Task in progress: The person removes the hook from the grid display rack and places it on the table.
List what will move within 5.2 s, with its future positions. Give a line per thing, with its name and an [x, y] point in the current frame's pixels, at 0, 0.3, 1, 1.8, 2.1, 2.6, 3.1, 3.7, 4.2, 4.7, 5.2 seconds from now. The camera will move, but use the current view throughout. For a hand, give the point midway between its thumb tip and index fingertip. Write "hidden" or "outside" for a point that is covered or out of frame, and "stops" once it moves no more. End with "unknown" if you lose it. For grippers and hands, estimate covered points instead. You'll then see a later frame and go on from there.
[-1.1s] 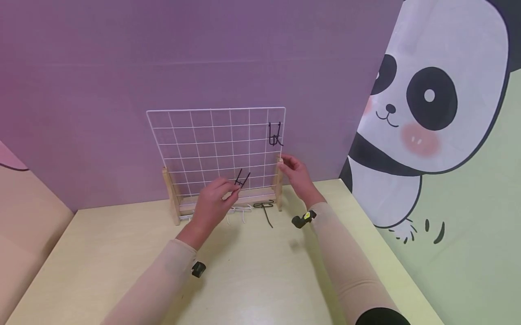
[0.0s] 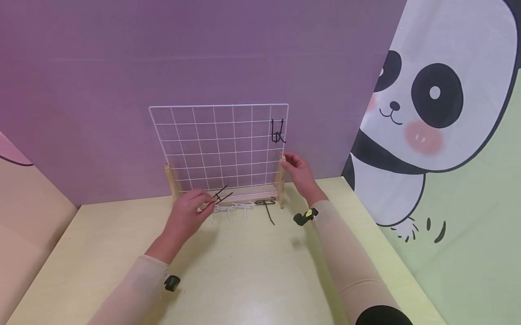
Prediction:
black metal hook: [219, 198] [213, 202] [203, 211] [198, 216] [199, 217] [198, 221] [198, 223] stops
left hand: [209, 202] [203, 206] [192, 215] [189, 220] [189, 221] [190, 225] [193, 231] [196, 234] [197, 237] [198, 240] [197, 243]

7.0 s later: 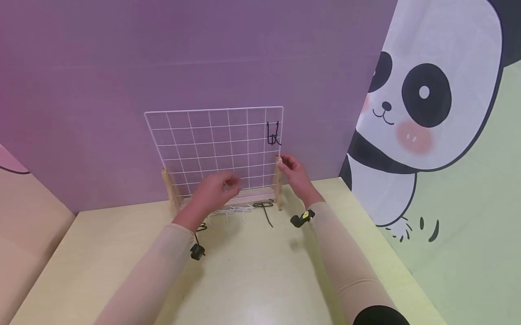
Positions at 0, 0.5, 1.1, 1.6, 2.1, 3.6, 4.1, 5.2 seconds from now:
black metal hook: [273, 136] [273, 136] [273, 136] [272, 137] [270, 137] [258, 139] [246, 151] [230, 171]
left hand: [233, 186] [256, 156] [272, 146] [273, 145] [272, 142] [257, 146] [245, 158] [228, 178]

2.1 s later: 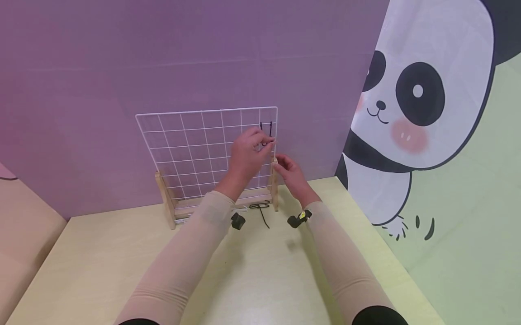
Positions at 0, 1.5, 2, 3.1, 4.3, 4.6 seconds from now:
black metal hook: [265, 137] [253, 140] [241, 152] [225, 172] [220, 194] [219, 200]
left hand: [266, 143] [252, 147] [239, 159] [222, 180] [214, 202] [213, 207]

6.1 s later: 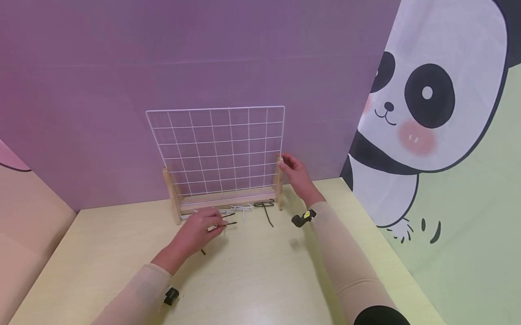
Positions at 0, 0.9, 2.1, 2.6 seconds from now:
left hand: [219, 226] [221, 231] [223, 240] [222, 241]

